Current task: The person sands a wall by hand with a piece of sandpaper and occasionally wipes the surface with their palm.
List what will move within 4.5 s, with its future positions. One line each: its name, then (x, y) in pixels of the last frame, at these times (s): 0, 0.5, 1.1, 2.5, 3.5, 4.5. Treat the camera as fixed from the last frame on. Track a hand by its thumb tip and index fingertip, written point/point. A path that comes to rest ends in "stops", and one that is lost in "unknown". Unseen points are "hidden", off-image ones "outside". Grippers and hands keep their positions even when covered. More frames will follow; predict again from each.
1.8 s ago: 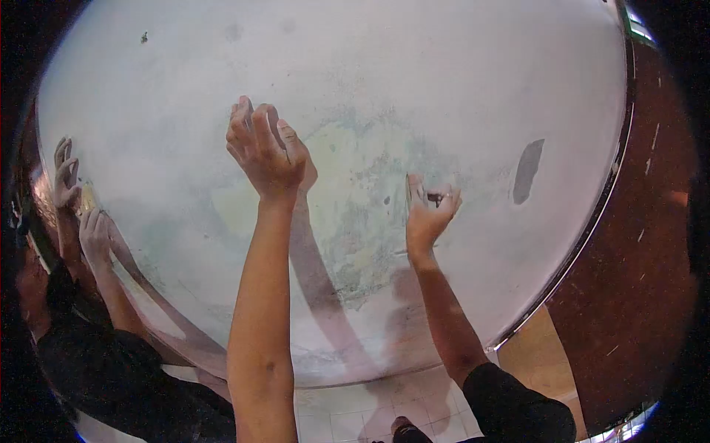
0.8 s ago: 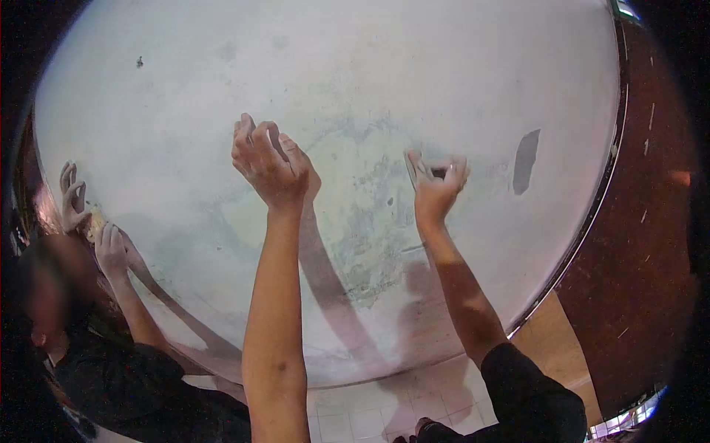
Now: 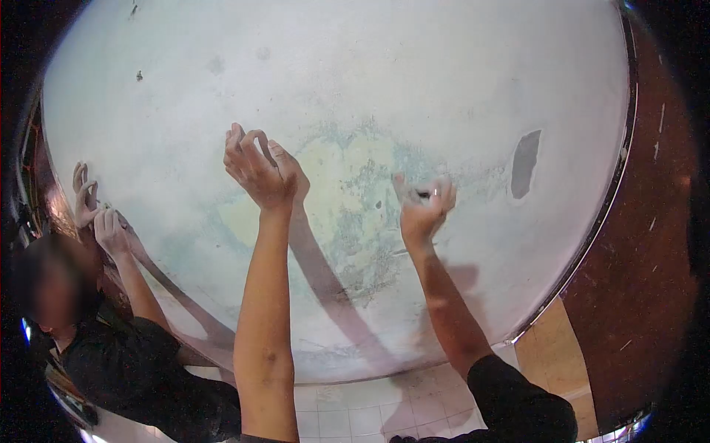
folded dusty sandpaper sheet: (417, 192) (413, 175) (425, 193) (471, 393) (428, 298) (418, 224)
right hand: (401, 178)/(420, 192) (403, 170)/(419, 184) (419, 180)/(439, 190) (465, 387)/(473, 388) (420, 291)/(429, 293) (411, 216)/(423, 222)

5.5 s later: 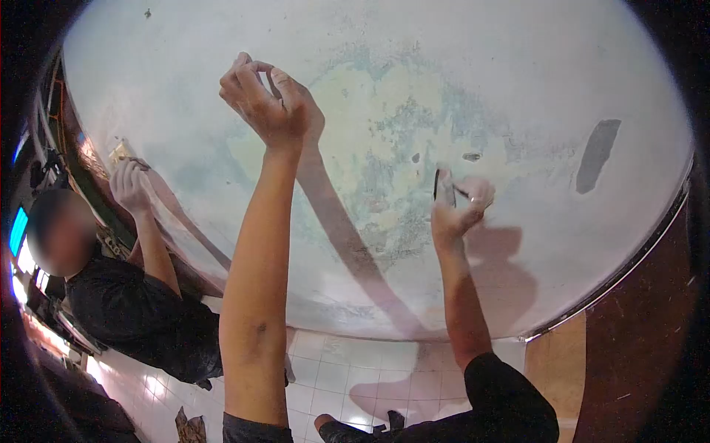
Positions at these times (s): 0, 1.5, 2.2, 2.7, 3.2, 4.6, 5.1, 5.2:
folded dusty sandpaper sheet: (446, 186) hidden (430, 378) (374, 412) (431, 383) (442, 202) (442, 207) (436, 159)
small folded sandpaper piece: hidden hidden hidden hidden hidden hidden (522, 318) (532, 297)
left hand: (279, 74)/(270, 67) (276, 81)/(265, 72) (310, 431)/(300, 424) (325, 413)/(318, 407) (429, 392)/(429, 370) (466, 217)/(440, 188) (462, 214)/(437, 187) (465, 184)/(436, 152)
right hand: (445, 176)/(456, 185) (469, 388)/(470, 382) (430, 376)/(435, 373) (373, 405)/(377, 398) (424, 387)/(424, 379) (506, 346)/(509, 339) (515, 319)/(522, 306) (524, 300)/(530, 291)

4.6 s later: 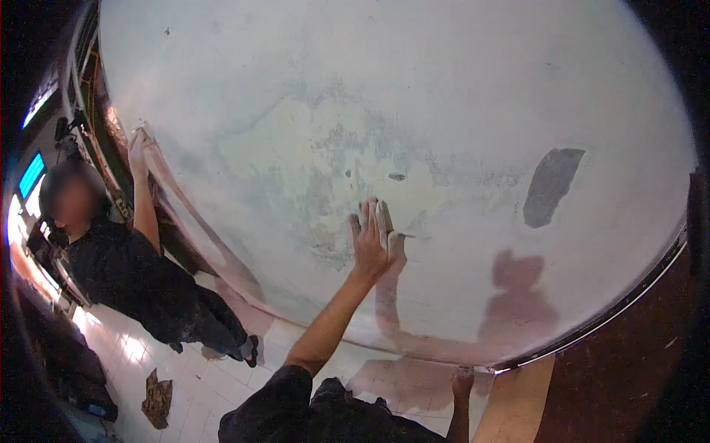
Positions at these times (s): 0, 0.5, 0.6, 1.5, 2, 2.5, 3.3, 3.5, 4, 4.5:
folded dusty sandpaper sheet: (375, 213) (373, 217) (361, 172) (366, 183) (366, 169) (360, 145) (366, 211) (357, 171) (362, 194) (369, 214)
small folded sandpaper piece: hidden (473, 346) (483, 327) (503, 263) stops
left hand: (397, 230)/(375, 200) (392, 227)/(370, 198) (389, 198)/(362, 167) (389, 204)/(363, 174) (390, 197)/(367, 164) (385, 177)/(364, 144) (386, 224)/(368, 197) (380, 196)/(357, 164) (384, 213)/(362, 185) (385, 222)/(365, 194)
right hand: (456, 371)/(460, 365) (465, 345)/(476, 335) (474, 327)/(482, 320) (502, 254)/(515, 248) (502, 257)/(513, 251) (500, 257)/(512, 253) (502, 257)/(511, 253) stops

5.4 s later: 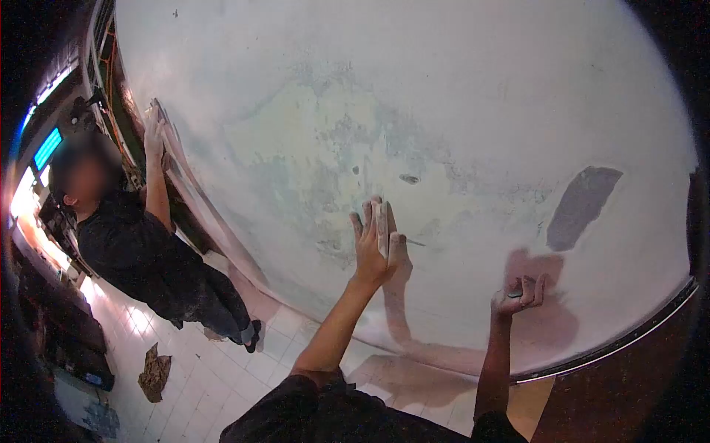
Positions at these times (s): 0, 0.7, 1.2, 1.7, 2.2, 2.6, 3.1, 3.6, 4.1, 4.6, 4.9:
folded dusty sandpaper sheet: (379, 215) (364, 156) (360, 167) (379, 192) (377, 185) (372, 126) (359, 335) (325, 351) (289, 372) (316, 355) (297, 293)
small folded sandpaper piece: (515, 289) (515, 290) (516, 291) (516, 294) (453, 373) (453, 378) (453, 385) (372, 389) (300, 388) (331, 353) (380, 304)
left hand: (396, 233)/(379, 202) (393, 185)/(365, 147) (389, 198)/(363, 164) (401, 214)/(379, 180) (402, 209)/(378, 172) (401, 168)/(374, 125) (358, 332)/(360, 323) (307, 346)/(327, 340) (285, 372)/(300, 375) (313, 354)/(328, 357) (302, 293)/(308, 292)
right hand: (521, 279)/(526, 279) (521, 279)/(526, 278) (519, 278)/(526, 277) (516, 280)/(526, 280) (447, 369)/(459, 364) (451, 389)/(459, 387) (449, 377)/(459, 375) (365, 382)/(368, 374) (286, 382)/(296, 374) (318, 354)/(336, 344) (371, 303)/(384, 291)

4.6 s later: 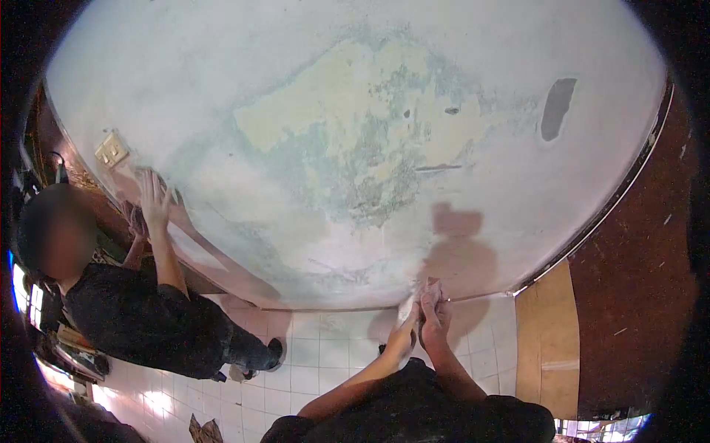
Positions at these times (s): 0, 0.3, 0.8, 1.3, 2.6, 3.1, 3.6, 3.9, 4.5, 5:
folded dusty sandpaper sheet: (407, 308) (368, 256) (296, 175) stops
small folded sandpaper piece: (432, 290) (460, 218) (440, 153) (441, 131) (442, 160) (439, 141) (438, 153) (439, 145) (439, 151) (437, 141)
left hand: (409, 306)/(415, 305) (374, 253)/(378, 249) (307, 172)/(288, 163) (307, 174)/(287, 165) (305, 174)/(286, 168) stops
right hand: (423, 296)/(429, 281) (452, 221)/(457, 206) (431, 168)/(433, 136) (430, 152)/(432, 123) (431, 164)/(435, 148) (427, 151)/(430, 133) (428, 155)/(431, 141) (428, 153)/(433, 134) stops

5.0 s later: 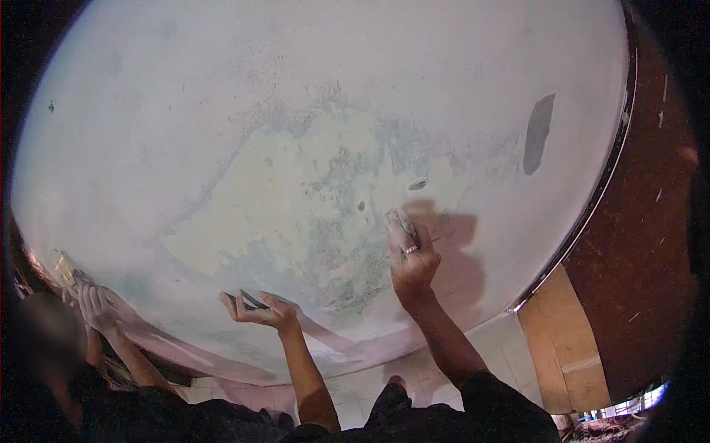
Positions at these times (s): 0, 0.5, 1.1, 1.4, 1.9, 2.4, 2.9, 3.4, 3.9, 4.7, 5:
folded dusty sandpaper sheet: (248, 300) (249, 301) (249, 304) (282, 319) (355, 418) outside (381, 370) (467, 307) (416, 393) (303, 326) (271, 313)
small folded sandpaper piece: (405, 225) (409, 241) (408, 238) (404, 229) (412, 241) (425, 361) (492, 407) (521, 384) (513, 380) (437, 291) (411, 254)
left hand: (258, 293)/(238, 292) (258, 292)/(237, 292) (256, 295)/(238, 294) (297, 312)/(273, 307) (365, 417)/(361, 415) outside (390, 375)/(381, 362) (463, 303)/(454, 275) (427, 397)/(416, 391) (307, 322)/(301, 316) (284, 304)/(272, 300)
right hand: (392, 241)/(394, 217) (393, 247)/(396, 225) (392, 242)/(396, 224) (391, 240)/(394, 222) (401, 241)/(400, 223) (415, 367)/(420, 360) (487, 408)/(489, 407) (516, 383)/(518, 384) (508, 381)/(509, 377) (425, 298)/(429, 281) (396, 256)/(402, 241)

